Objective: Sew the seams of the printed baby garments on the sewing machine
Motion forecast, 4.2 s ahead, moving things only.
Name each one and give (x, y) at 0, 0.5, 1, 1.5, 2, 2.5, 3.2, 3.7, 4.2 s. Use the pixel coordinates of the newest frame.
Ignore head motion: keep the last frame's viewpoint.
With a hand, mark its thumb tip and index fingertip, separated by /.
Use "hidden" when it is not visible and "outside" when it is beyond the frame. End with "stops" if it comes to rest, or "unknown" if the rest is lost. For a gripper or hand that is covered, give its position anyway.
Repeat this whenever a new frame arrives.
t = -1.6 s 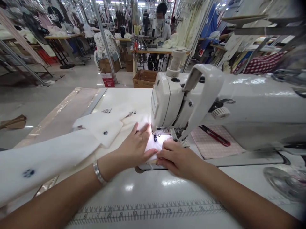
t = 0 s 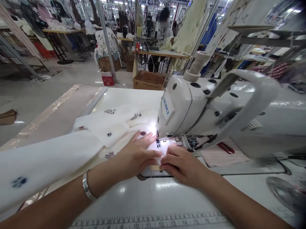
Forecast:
white printed fleece garment: (88, 145) (89, 145) (86, 146) (86, 145) (86, 146) (87, 146) (89, 143) (85, 202) (88, 181)
left hand: (156, 158)/(161, 157) (159, 159)/(161, 161) (159, 160)/(159, 161) (159, 160)/(159, 162) (159, 157)/(159, 158) (157, 157)/(158, 160) (158, 143)/(152, 148) (143, 166)/(135, 166) (155, 148)/(154, 146)
right hand: (163, 165)/(162, 167) (169, 159)/(165, 158) (165, 165)/(164, 167) (164, 164)/(163, 168) (175, 140)/(171, 147) (171, 153)/(168, 151) (170, 149)/(166, 145) (168, 164)/(164, 159) (162, 173)/(158, 162)

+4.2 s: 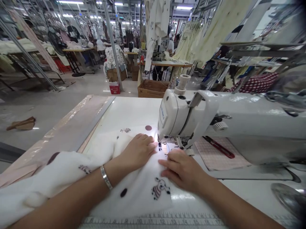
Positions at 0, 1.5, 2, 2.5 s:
white printed fleece garment: (100, 175) outside stops

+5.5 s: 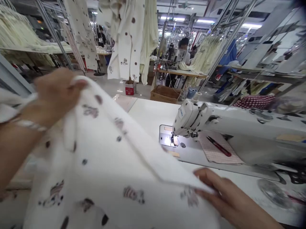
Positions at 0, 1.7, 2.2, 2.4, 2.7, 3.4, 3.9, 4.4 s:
white printed fleece garment: (110, 172) (79, 160) (105, 162) (105, 162) (117, 158) (143, 151) (119, 154) (115, 153)
white printed fleece pocket piece: hidden hidden hidden hidden hidden (227, 176) (176, 175) (168, 176)
rounded white dotted fleece piece: hidden hidden hidden hidden (234, 175) (227, 175) stops

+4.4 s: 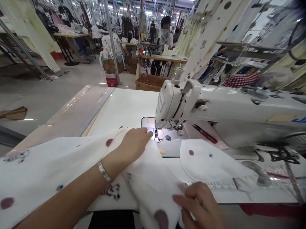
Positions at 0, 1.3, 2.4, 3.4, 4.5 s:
white printed fleece garment: (72, 169) (92, 161) (71, 171) (91, 153) (97, 125)
white printed fleece pocket piece: (151, 181) (152, 180) (148, 185) (149, 173) (137, 143)
left hand: (144, 138)/(144, 143) (145, 140)/(144, 145) (153, 166)/(152, 150) (158, 160)/(157, 146) (149, 128)/(151, 121)

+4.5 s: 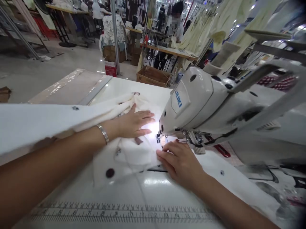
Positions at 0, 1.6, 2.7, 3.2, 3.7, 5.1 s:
white printed fleece garment: (81, 124) hidden hidden hidden (44, 192) (80, 173)
white printed fleece pocket piece: (134, 149) (141, 207) hidden hidden hidden hidden
left hand: (150, 131)/(153, 122) (76, 165)/(90, 168) (100, 153)/(98, 153) (54, 151)/(75, 152) (144, 147)/(145, 149) (193, 225)/(183, 177)

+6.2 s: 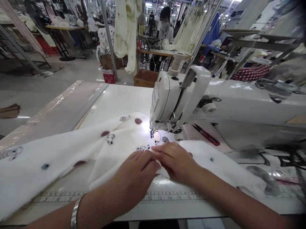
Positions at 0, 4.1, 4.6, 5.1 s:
white printed fleece garment: (86, 159) hidden (97, 143) (83, 160)

